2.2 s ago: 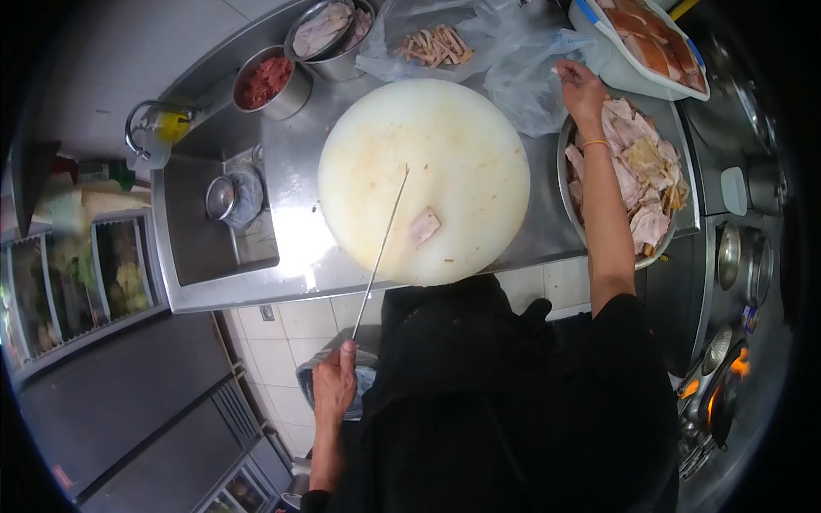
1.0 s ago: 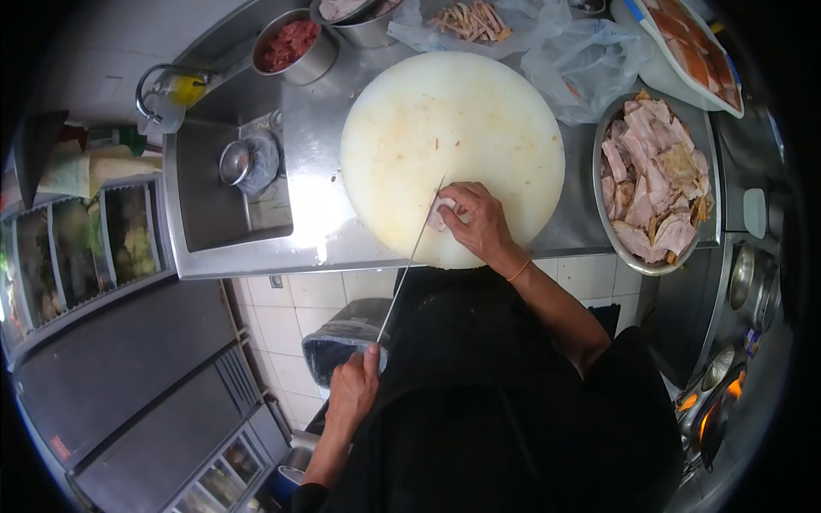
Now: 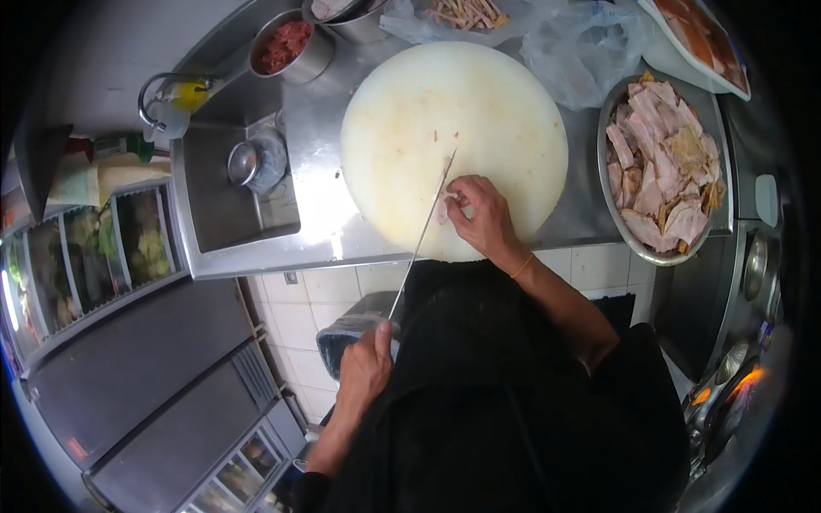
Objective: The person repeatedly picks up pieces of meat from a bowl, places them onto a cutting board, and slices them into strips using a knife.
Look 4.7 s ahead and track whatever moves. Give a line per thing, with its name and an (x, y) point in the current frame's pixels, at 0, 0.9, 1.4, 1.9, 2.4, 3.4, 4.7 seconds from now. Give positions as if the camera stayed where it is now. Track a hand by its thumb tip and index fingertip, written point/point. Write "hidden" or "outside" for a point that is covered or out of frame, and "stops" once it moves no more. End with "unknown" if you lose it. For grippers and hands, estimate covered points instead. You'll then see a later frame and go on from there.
long knife with yellow handle: (410, 267) (416, 270) (411, 284) (409, 288) (402, 252) (392, 272) (407, 254)
small pale piece of meat: (448, 205) (438, 196) (436, 186) (437, 184) (436, 175) (433, 179) (445, 144)
left hand: (384, 322)/(382, 346) (393, 322)/(391, 343) (389, 334)/(387, 357) (384, 339)/(382, 362) (382, 306)/(372, 328) (384, 315)/(360, 330) (379, 276)/(389, 319)
right hand: (452, 202)/(452, 193) (452, 204)/(454, 196) (455, 204)/(456, 197) (458, 204)/(461, 199) (454, 190)/(452, 177) (445, 188)/(435, 174) (440, 163)/(432, 134)

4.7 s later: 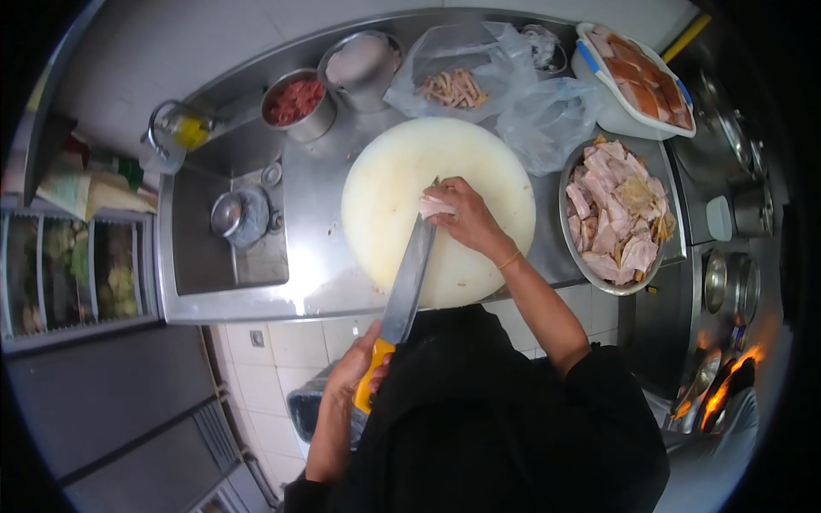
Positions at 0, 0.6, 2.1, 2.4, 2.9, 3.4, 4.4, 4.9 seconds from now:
long knife with yellow handle: (403, 299) (432, 199) (385, 254) (379, 272) (391, 300) (390, 325) (402, 298) (408, 301)
small pale piece of meat: (435, 205) (457, 81) hidden hidden hidden hidden hidden hidden
flat pink slice of meat: hidden (601, 167) (634, 152) (474, 169) (432, 245) (426, 255) stops
left hand: (378, 319)/(386, 360) (402, 225)/(415, 272) (364, 288)/(385, 321) (361, 309)/(377, 350) (372, 348)/(370, 378) (373, 366)/(367, 394) (383, 339)/(376, 367) (390, 342)/(383, 368)
right hand: (432, 221)/(427, 195) (463, 78)/(466, 69) (655, 153)/(653, 145) (502, 187)/(499, 164) (440, 237)/(436, 223) (438, 246)/(436, 234) (442, 244)/(441, 234) (446, 246)/(444, 236)

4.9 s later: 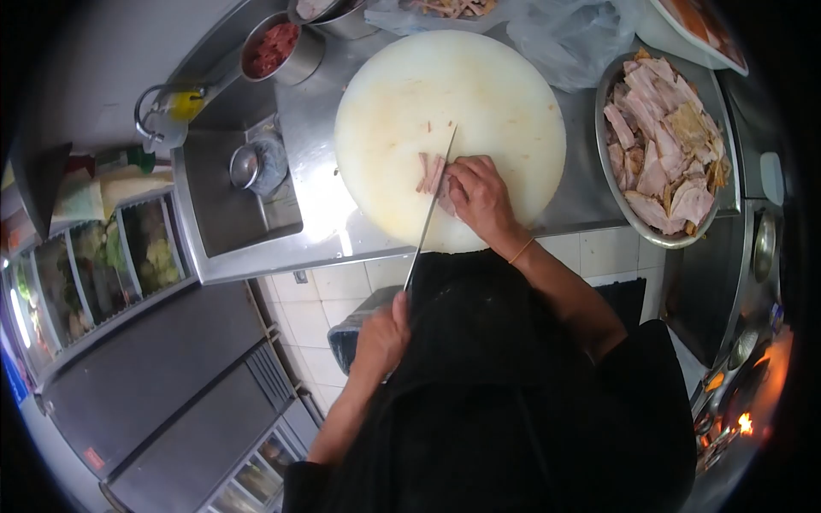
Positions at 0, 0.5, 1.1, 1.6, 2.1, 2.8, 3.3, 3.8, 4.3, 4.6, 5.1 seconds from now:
long knife with yellow handle: (419, 245) (419, 268) (423, 269) (422, 283) (431, 269) (427, 296) (394, 251) (383, 285) (406, 273) (413, 213) (411, 150)
flat pink slice of meat: (440, 182) (440, 184) (439, 183) (439, 184) (441, 184) (441, 189) (443, 178) (438, 168) (444, 154) (449, 86) outside
left hand: (398, 294)/(395, 319) (401, 322)/(398, 346) (402, 325)/(400, 350) (401, 333)/(399, 355) (405, 329)/(405, 348) (404, 345)/(404, 369) (373, 305)/(380, 329) (357, 315)/(369, 356) (381, 292)/(385, 335) (385, 231)/(394, 283) (377, 194)/(405, 242)
right hand: (456, 182)/(451, 170) (462, 186)/(457, 173) (467, 190)/(462, 177) (471, 192)/(467, 181) (476, 196)/(473, 187) (478, 201)/(476, 190) (470, 192)/(464, 167) (454, 161)/(447, 139) (433, 177)/(436, 146) (444, 92)/(444, 64) outside

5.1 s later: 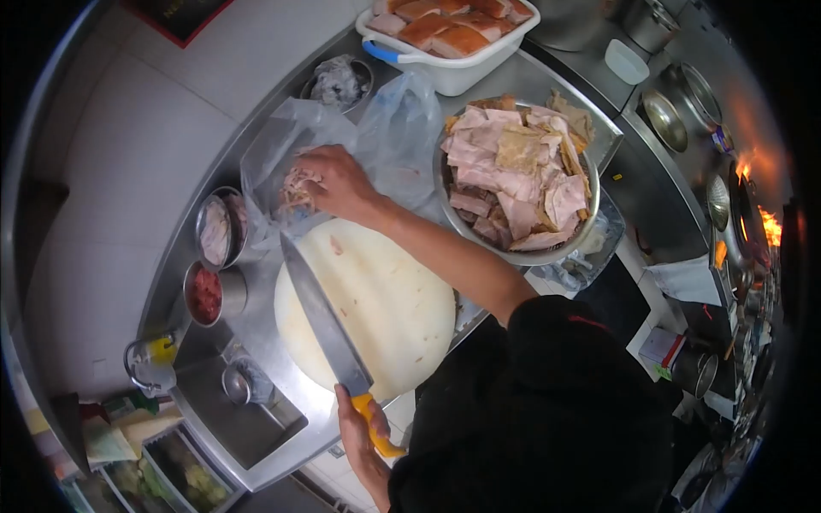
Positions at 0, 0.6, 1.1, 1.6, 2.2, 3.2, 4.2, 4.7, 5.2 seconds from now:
long knife with yellow handle: (336, 344) (344, 353) (335, 375) (345, 384) (362, 410) (393, 420) (382, 409) (361, 418) (376, 419)
thick brown-skinned chunk of meat: (521, 150) (535, 152) (550, 123) (410, 255) (380, 327) (376, 356) (386, 347) stops
left hand: (332, 385)/(370, 405) (341, 396)/(377, 414) (337, 413)/(374, 428) (348, 421)/(385, 439) (370, 444)/(407, 462) (399, 465)/(414, 480) (382, 448)/(409, 466) (371, 459)/(396, 470) (385, 460)/(407, 472)
right hand: (307, 187)/(300, 171) (524, 163)/(521, 130) (567, 124)/(565, 117) (437, 257)/(429, 238) (399, 324)/(361, 322) (383, 365)/(362, 342) (307, 315)/(293, 295) (354, 343)/(344, 340) (350, 338)/(340, 342)

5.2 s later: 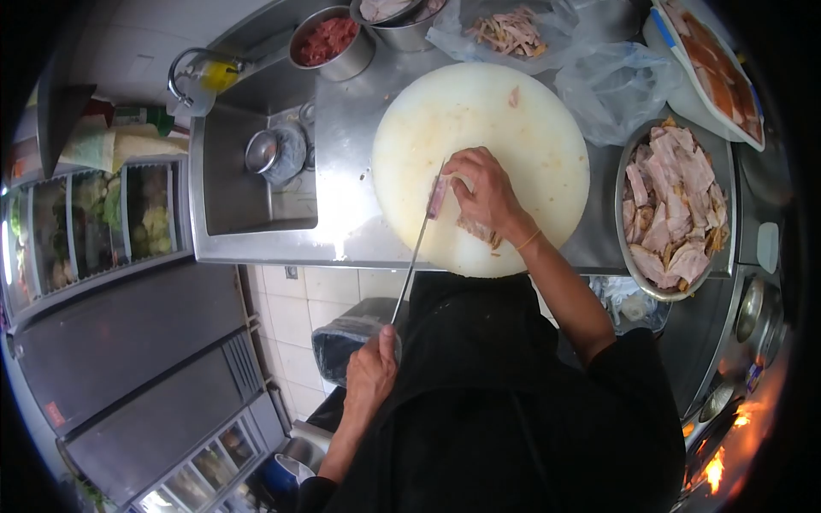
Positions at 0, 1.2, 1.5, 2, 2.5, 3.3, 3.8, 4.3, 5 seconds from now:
long knife with yellow handle: (409, 276) (412, 271) (406, 263) (409, 242) (173, 351) hidden hidden (284, 482) (440, 258)
tiny pink meat scrap: (513, 96) (513, 96) (513, 96) (513, 96) (513, 96) (513, 96) (508, 98) (508, 60) hidden
left hand: (387, 326)/(387, 351) (397, 319)/(393, 346) (384, 304)/(396, 340) (390, 284)/(393, 315) (164, 316)/(201, 400) (152, 398)/(168, 463) (170, 414)/(180, 465) (153, 394)/(162, 446) (406, 309)/(394, 333)
right hand: (461, 181)/(450, 175) (364, 197)/(349, 158) (417, 104)/(415, 83) (451, 181)/(442, 179) (488, 178)/(488, 173) (526, 173)/(527, 167) (505, 101)/(511, 89) (510, 68)/(514, 58) (486, 209)/(490, 193)

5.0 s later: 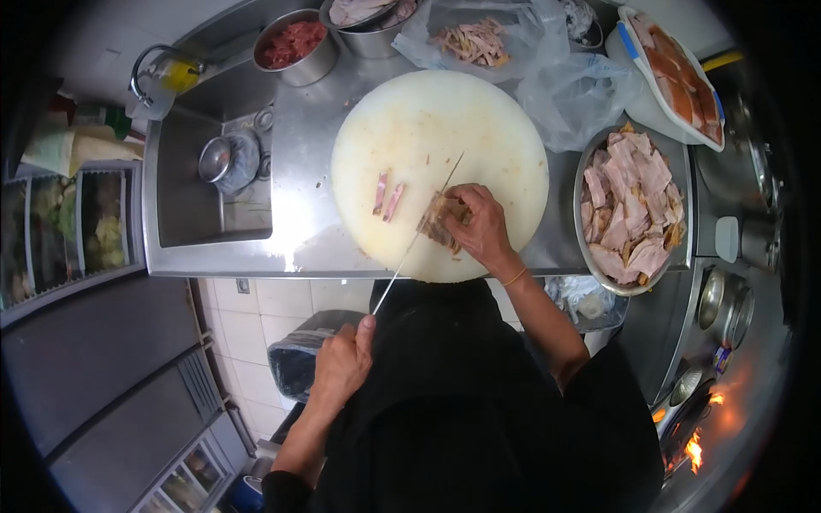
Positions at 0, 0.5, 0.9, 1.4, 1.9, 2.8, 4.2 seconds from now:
long knife with yellow handle: (402, 264) (393, 285) (404, 264) (399, 263) (378, 261) (378, 280) (360, 293)
left hand: (369, 318)/(357, 343) (366, 340)/(353, 363) (381, 307)/(366, 336) (370, 305)/(362, 341) (350, 311)/(345, 341) (354, 324)/(341, 349) (339, 347)/(342, 374)
right hand: (448, 214)/(451, 197) (444, 211)/(446, 196) (450, 208)/(448, 194) (394, 161)/(395, 126) (436, 215)/(432, 204) (358, 173)/(356, 118) (447, 230)/(450, 202)

